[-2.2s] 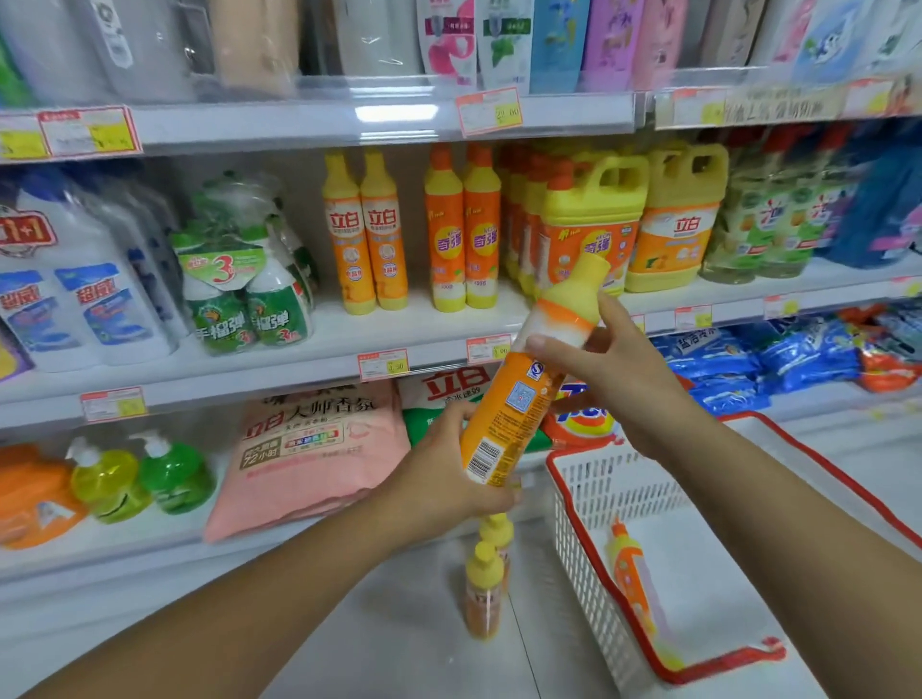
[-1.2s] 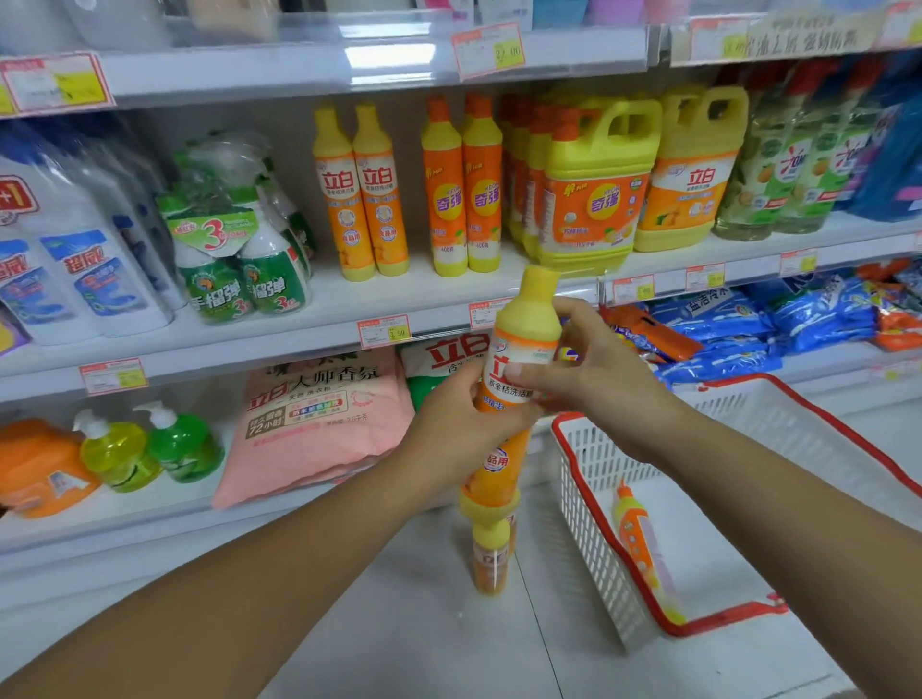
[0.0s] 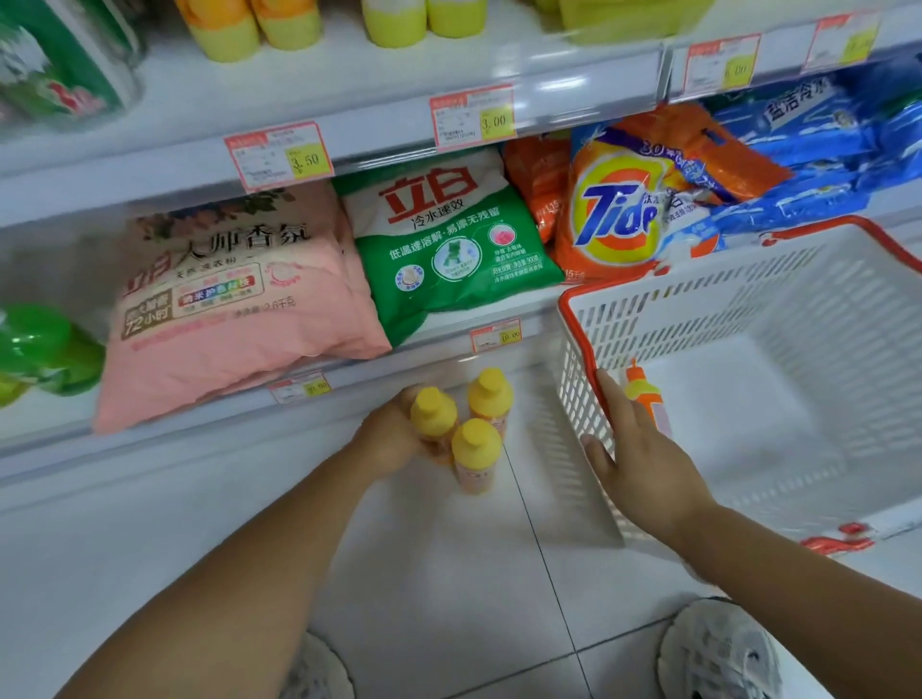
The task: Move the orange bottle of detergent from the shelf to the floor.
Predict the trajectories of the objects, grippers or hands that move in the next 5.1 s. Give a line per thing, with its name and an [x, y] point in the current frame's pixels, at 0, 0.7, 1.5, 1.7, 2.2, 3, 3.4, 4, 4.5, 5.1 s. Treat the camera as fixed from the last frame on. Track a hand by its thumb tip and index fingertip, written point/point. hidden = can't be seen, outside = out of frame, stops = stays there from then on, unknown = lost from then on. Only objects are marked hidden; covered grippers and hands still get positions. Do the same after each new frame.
orange detergent bottle with yellow cap: outside outside outside outside [773, 65] [911, 188] [839, 189] [620, 425] [534, 470] [521, 481]
left hand: [453, 458]/[435, 409] [249, 134]/[201, 60] [248, 101]/outside [317, 156]/outside [665, 504]/[607, 257] [653, 455]/[618, 275] [627, 439]/[599, 247] [507, 475]/[501, 387] [468, 492]/[479, 427] [441, 450]/[454, 381]
right hand: [589, 435]/[601, 370] [308, 14]/outside outside outside outside outside outside [587, 388]/[619, 309] [534, 472]/[548, 435] [517, 474]/[539, 406]

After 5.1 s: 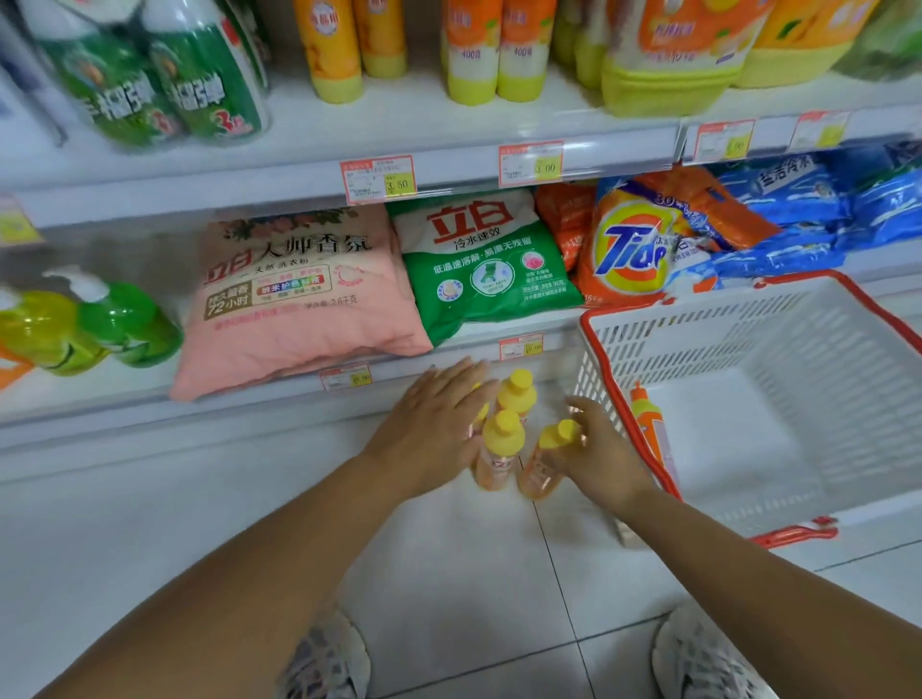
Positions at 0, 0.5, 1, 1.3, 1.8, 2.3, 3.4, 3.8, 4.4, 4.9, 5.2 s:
orange detergent bottle with yellow cap: [330, 43] [330, 43] outside outside [503, 36] [650, 174] [576, 318] [389, 419] [397, 427] [389, 452] [389, 452]
left hand: [480, 430]/[495, 373] [328, 178]/[299, 104] [311, 199]/[291, 131] [299, 163]/[252, 85] [539, 296]/[501, 197] [630, 380]/[605, 261] [611, 352]/[600, 278] [428, 449]/[397, 402] [422, 454]/[397, 423] [399, 453]/[373, 388] [366, 273]/[356, 210]
right hand: [541, 458]/[561, 403] [410, 133]/[412, 84] outside outside outside [743, 39]/outside [614, 250]/[598, 165] [515, 424]/[503, 380] [479, 441]/[481, 390] [475, 432]/[479, 383] [463, 334]/[461, 278]

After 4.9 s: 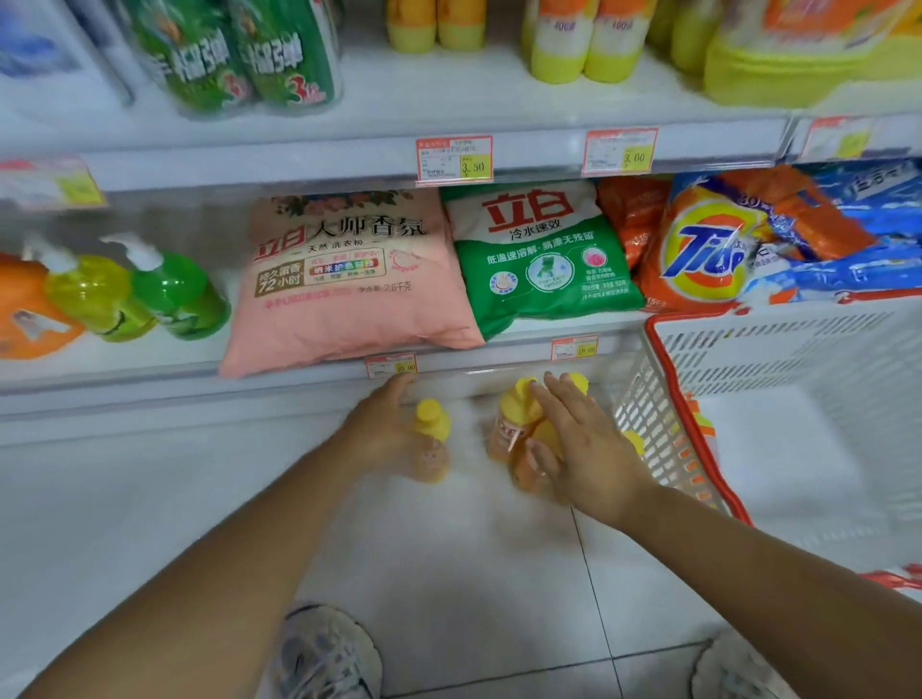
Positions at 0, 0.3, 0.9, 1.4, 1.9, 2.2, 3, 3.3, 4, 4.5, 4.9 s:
orange detergent bottle with yellow cap: [461, 22] [461, 22] [461, 22] outside outside outside [785, 306] [807, 326] [584, 451] [494, 456] [504, 452]
left hand: [447, 451]/[420, 380] [439, 261]/[432, 192] [431, 126]/[420, 98] [432, 127]/[412, 79] [525, 208]/[522, 88] [702, 333]/[636, 82] [720, 428]/[740, 328] [824, 434]/[792, 311] [631, 474]/[592, 405] [523, 485]/[509, 453] [540, 481]/[522, 439]
right hand: [530, 437]/[535, 384] [536, 335]/[538, 274] outside outside [505, 60]/outside outside [867, 171]/[877, 88] [863, 167]/[895, 72] [645, 366]/[606, 329] [676, 476]/[689, 420] [676, 474]/[692, 417]

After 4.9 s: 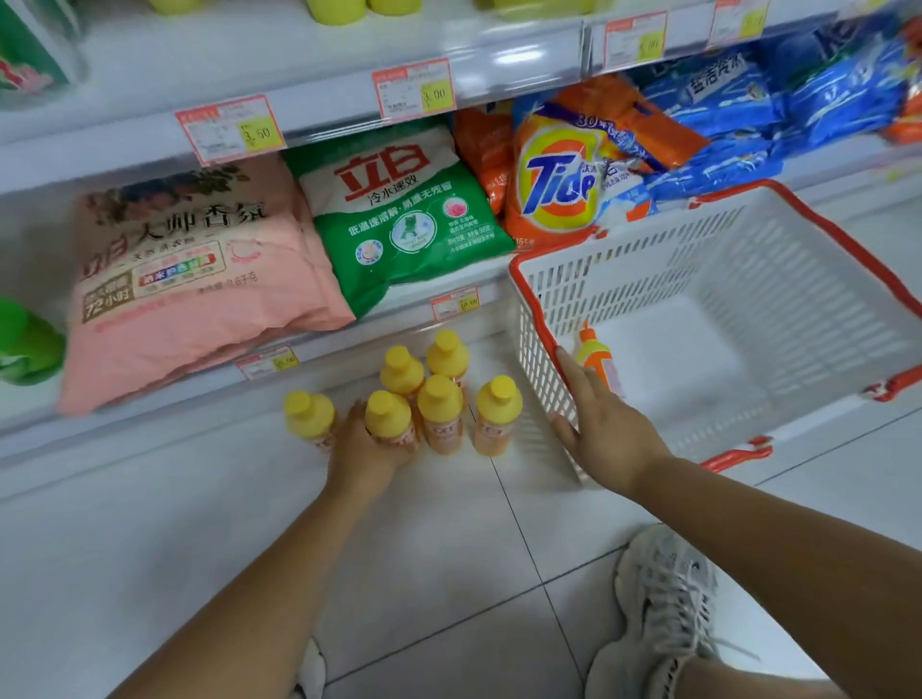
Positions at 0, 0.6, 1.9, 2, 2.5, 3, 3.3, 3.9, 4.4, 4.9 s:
orange detergent bottle with yellow cap: outside outside outside outside outside [262, 112] [234, 121] [122, 94] outside outside
left hand: [429, 444]/[408, 408] [182, 185]/[148, 115] [134, 34]/outside [196, 86]/outside [277, 276]/[226, 68] [329, 299]/[258, 141] [239, 306]/[280, 233] [206, 294]/[183, 188] [186, 165]/[122, 26] [122, 141]/[80, 86]
right hand: [546, 408]/[559, 349] [353, 219]/[353, 146] outside outside outside [199, 14]/outside outside outside [69, 88]/outside outside

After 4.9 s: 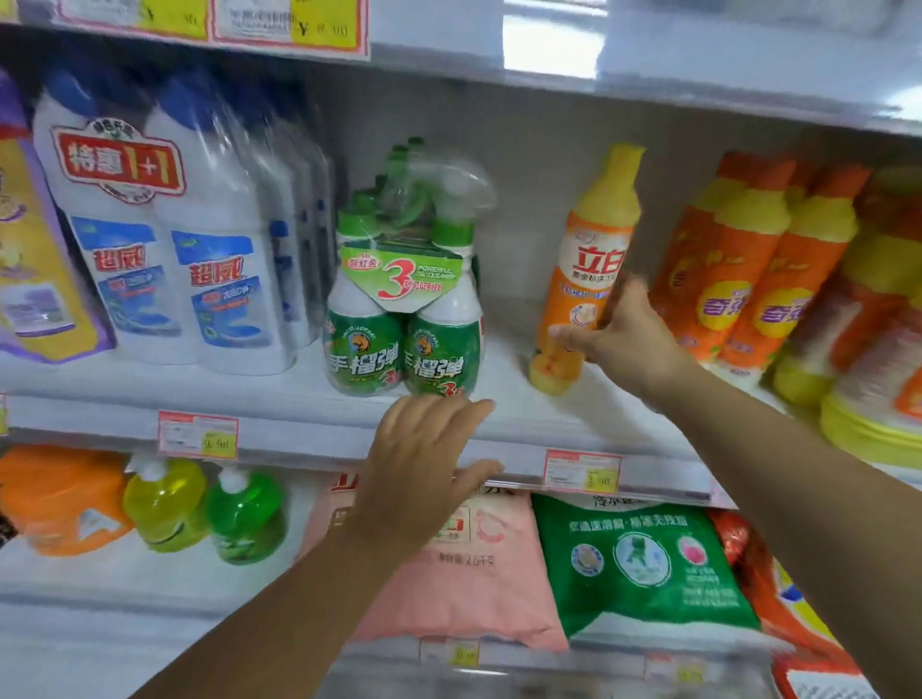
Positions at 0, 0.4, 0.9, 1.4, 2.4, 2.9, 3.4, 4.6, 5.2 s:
orange detergent bottle with yellow cap: outside outside outside outside [538, 632] [473, 374] [484, 363] [510, 353] [569, 281]
orange detergent bottle with yellow cap: outside outside outside outside outside [646, 288] [619, 284] [617, 228] [617, 228]
orange detergent bottle with yellow cap: [586, 271] [551, 240] stops
left hand: [500, 457]/[482, 403] [497, 454]/[478, 402] [502, 598]/[526, 530] outside [591, 665]/[557, 576] [510, 374]/[488, 307] [520, 346]/[491, 298] [548, 352]/[524, 288] [499, 421]/[487, 374]
right hand: [545, 332]/[588, 288] [526, 292]/[559, 257] [680, 448]/[696, 408] outside outside [617, 291]/[647, 270] [577, 332]/[614, 295] [480, 472]/[524, 354] [540, 354]/[567, 288]

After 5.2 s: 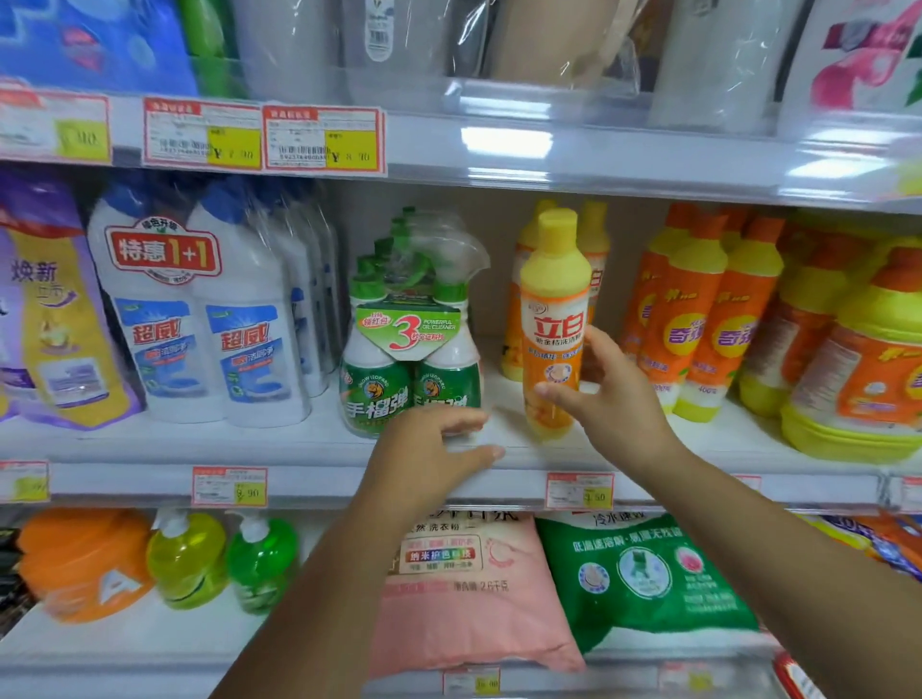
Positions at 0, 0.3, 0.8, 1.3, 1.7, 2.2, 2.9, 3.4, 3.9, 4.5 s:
orange detergent bottle with yellow cap: outside outside outside outside outside outside outside [526, 434] [497, 395] [489, 398]
orange detergent bottle with yellow cap: outside outside outside outside outside outside outside [709, 344] [603, 323] [588, 309]
orange detergent bottle with yellow cap: [553, 324] [555, 317] [538, 301] stops
left hand: [503, 450]/[489, 409] [499, 479]/[487, 442] [496, 477]/[485, 446] [493, 480]/[487, 430] outside outside outside/[657, 625] [571, 421]/[541, 370] [521, 364]/[502, 328] [514, 363]/[491, 332]
right hand: [534, 388]/[552, 330] [530, 360]/[570, 328] [521, 351]/[553, 321] [524, 354]/[556, 333] [736, 645]/[736, 627] outside outside [683, 363]/[712, 300] [592, 307]/[617, 280] [574, 356]/[599, 311]

